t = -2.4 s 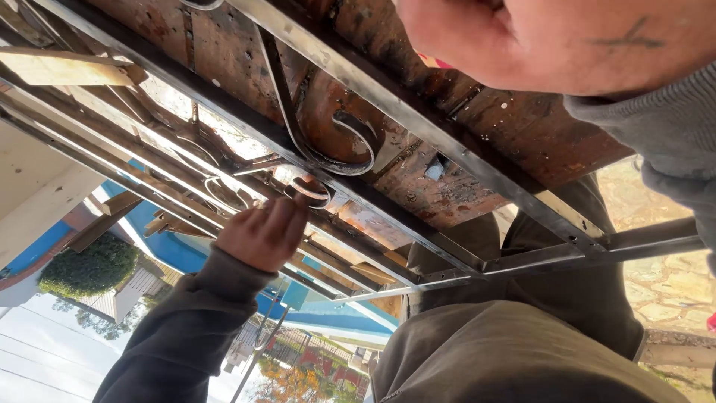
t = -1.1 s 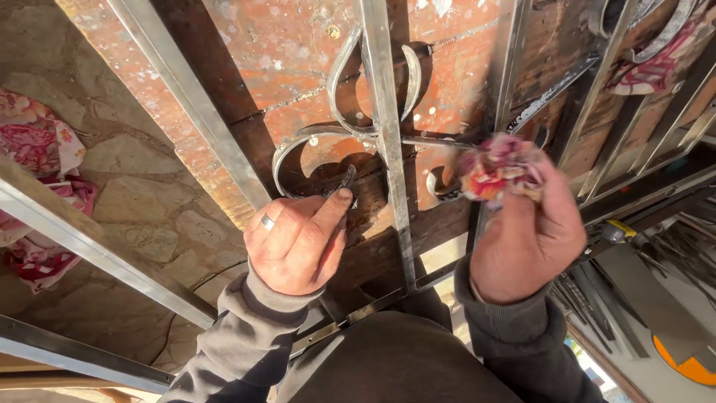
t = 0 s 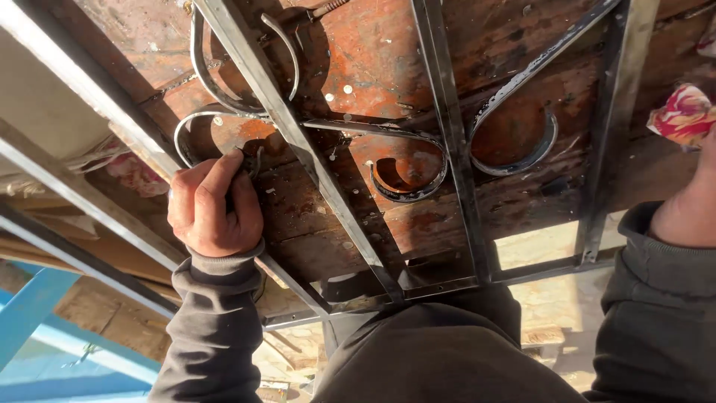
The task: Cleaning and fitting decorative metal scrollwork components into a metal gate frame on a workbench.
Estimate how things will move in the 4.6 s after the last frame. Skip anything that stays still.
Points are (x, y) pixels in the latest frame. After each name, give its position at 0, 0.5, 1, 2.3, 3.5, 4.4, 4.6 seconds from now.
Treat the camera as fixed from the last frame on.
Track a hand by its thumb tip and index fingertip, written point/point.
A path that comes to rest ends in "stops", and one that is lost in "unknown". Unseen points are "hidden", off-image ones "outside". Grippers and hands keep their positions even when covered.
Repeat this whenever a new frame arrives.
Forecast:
small dark piece of sandpaper: (244, 160) (235, 157) (234, 153) (238, 177) (283, 218) (365, 272) (400, 254)
crumpled magenta and white floral rag: (684, 115) (678, 136) (673, 155) (673, 155) (666, 180) (484, 179) outside
left hand: (236, 169)/(232, 153) (221, 155)/(220, 137) (225, 157)/(220, 138) (234, 176)/(214, 162) (283, 222)/(268, 215) (351, 277)/(354, 262) (398, 269)/(398, 248)

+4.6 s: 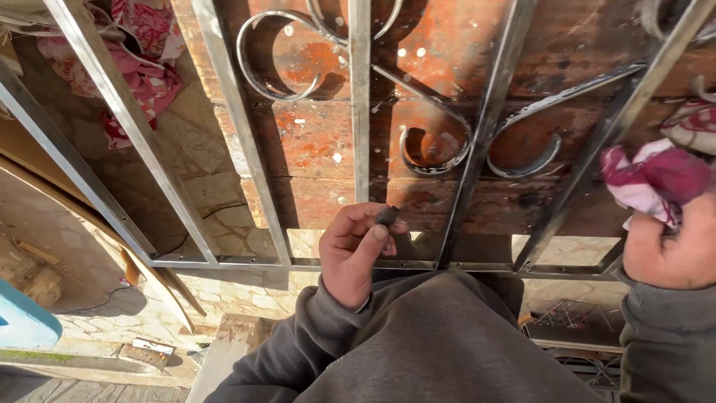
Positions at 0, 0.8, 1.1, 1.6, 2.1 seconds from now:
small dark piece of sandpaper: (387, 216) hidden hidden hidden outside
crumpled magenta and white floral rag: (654, 179) (625, 176) (616, 174) stops
left hand: (382, 228)/(386, 210) outside outside outside outside
right hand: (622, 201)/(619, 186) outside outside outside outside

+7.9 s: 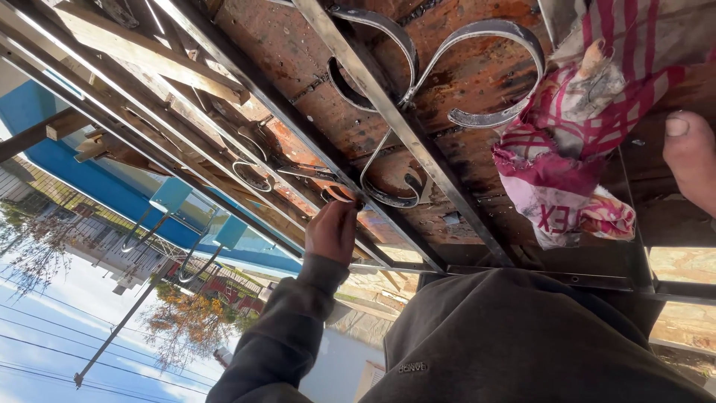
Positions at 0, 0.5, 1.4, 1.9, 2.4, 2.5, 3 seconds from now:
small dark piece of sandpaper: (358, 204) (358, 205) (351, 209) (349, 218) (344, 214) stops
left hand: (350, 215)/(350, 207) (351, 215)/(350, 209) (346, 218)/(348, 217) (342, 224)/(344, 219) (341, 226)/(340, 215) (346, 223)/(346, 212) (336, 223)/(339, 208)

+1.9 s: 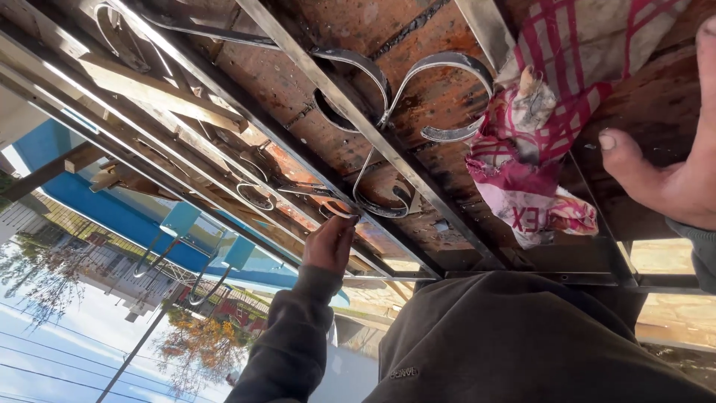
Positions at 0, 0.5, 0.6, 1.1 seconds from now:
right hand: (612, 139)/(687, 61) (612, 127)/(629, 92) (617, 129)/(628, 101) (627, 119)/(638, 87)

